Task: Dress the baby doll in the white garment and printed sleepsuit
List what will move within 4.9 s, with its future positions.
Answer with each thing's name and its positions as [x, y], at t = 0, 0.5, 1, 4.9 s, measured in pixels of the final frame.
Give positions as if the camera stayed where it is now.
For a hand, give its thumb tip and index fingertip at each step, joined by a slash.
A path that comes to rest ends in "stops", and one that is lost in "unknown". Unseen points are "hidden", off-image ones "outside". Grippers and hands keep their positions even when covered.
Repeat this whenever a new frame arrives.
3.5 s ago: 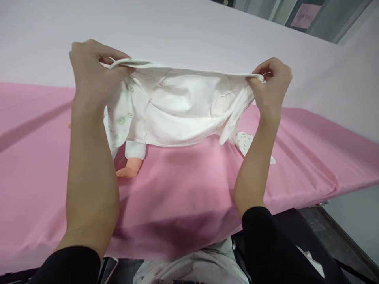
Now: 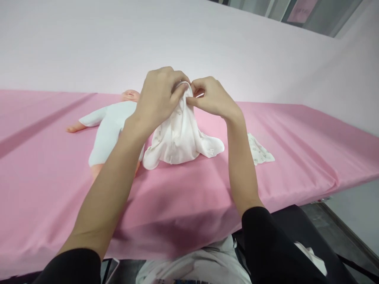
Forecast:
white printed baby top: [179, 133] [185, 136] [187, 135] [184, 144]
baby doll with white body: [117, 123] [117, 123] [117, 123] [127, 122]
left hand: [192, 83]/[192, 89] [185, 110]/[190, 101] [170, 113]/[173, 111] [129, 107]/[121, 106]
right hand: [189, 99]/[196, 101] [192, 105]/[191, 99] [213, 121]/[207, 113] [190, 106]/[189, 104]

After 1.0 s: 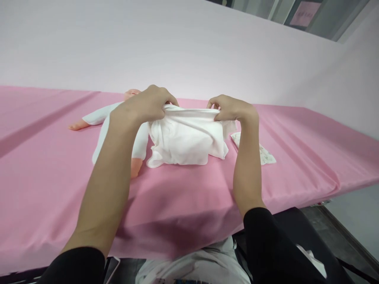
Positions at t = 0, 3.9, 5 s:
white printed baby top: [189, 136] [186, 145] [186, 145]
baby doll with white body: [107, 128] [130, 122] [201, 127]
left hand: [174, 113]/[177, 112] [132, 106]/[124, 105] [198, 124]/[182, 109]
right hand: [216, 122]/[210, 114] [193, 107]/[192, 105] unknown

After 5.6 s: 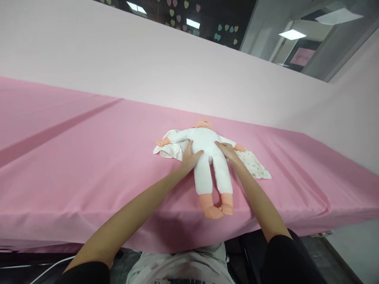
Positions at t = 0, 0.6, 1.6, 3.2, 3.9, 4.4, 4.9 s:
white printed baby top: [176, 150] [180, 151] [175, 148] [179, 148] [179, 155] [174, 136] [220, 151]
left hand: [203, 150]/[195, 140] [180, 144]/[180, 144] [172, 128]/[170, 134] [188, 128]/[187, 126] [199, 132]/[198, 136] [203, 132]/[203, 132] [215, 133]/[220, 124]
right hand: [217, 142]/[218, 144] [181, 140]/[177, 135] [180, 130]/[179, 120] [191, 134]/[193, 131] [211, 130]/[215, 137] [202, 133]/[207, 131] [214, 139]/[208, 138]

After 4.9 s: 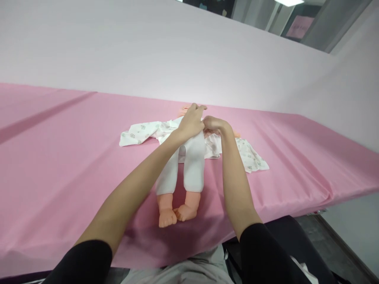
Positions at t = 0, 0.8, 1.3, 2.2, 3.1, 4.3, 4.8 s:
baby doll with white body: [189, 139] [189, 136] [187, 132] [186, 134] [177, 134] stops
left hand: [201, 124]/[207, 112] [207, 132]/[212, 125] [206, 127]/[211, 122] [207, 126]/[211, 115] [207, 127]/[214, 111] [211, 128]/[210, 126] [209, 128]/[206, 124]
right hand: [202, 130]/[195, 130] [205, 141]/[202, 140] unknown

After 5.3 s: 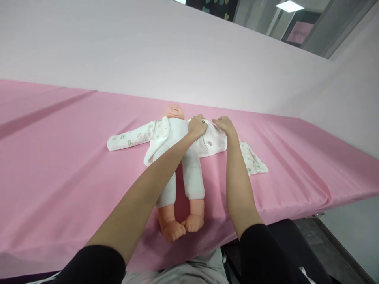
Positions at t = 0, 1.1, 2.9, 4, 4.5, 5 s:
white printed baby top: [209, 140] [190, 140] [185, 133] [187, 127] [189, 129] [191, 127]
baby doll with white body: [177, 134] [176, 144] [176, 141] [182, 140] [190, 140] [187, 136]
left hand: [203, 124]/[205, 122] [166, 130]/[167, 126] [180, 131]/[179, 126] [182, 139]/[172, 127] [194, 155]/[184, 127] [188, 142]/[188, 129]
right hand: [212, 123]/[215, 127] [184, 122]/[189, 127] [179, 119]/[181, 113] [197, 139]/[198, 137] [201, 140]/[203, 134] [198, 144]/[198, 141]

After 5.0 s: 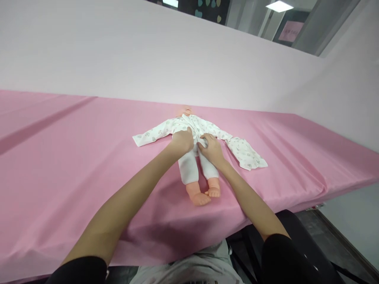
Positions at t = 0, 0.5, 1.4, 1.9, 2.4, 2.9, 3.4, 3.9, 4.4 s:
white printed baby top: [192, 128] [207, 135] [210, 134] stops
printed baby pants: [246, 154] [246, 154] [246, 154] [239, 151] [240, 150] hidden [203, 138] [210, 89] hidden
left hand: [190, 142]/[189, 129] [135, 118]/[135, 116] [169, 131]/[163, 119] unknown
right hand: [200, 143]/[199, 140] [227, 138]/[228, 133] [218, 135]/[219, 126] [247, 149]/[244, 147] [248, 140]/[250, 138] [215, 109]/[218, 94] [230, 116]/[236, 105] [266, 99]/[277, 92] [207, 68]/[208, 74]

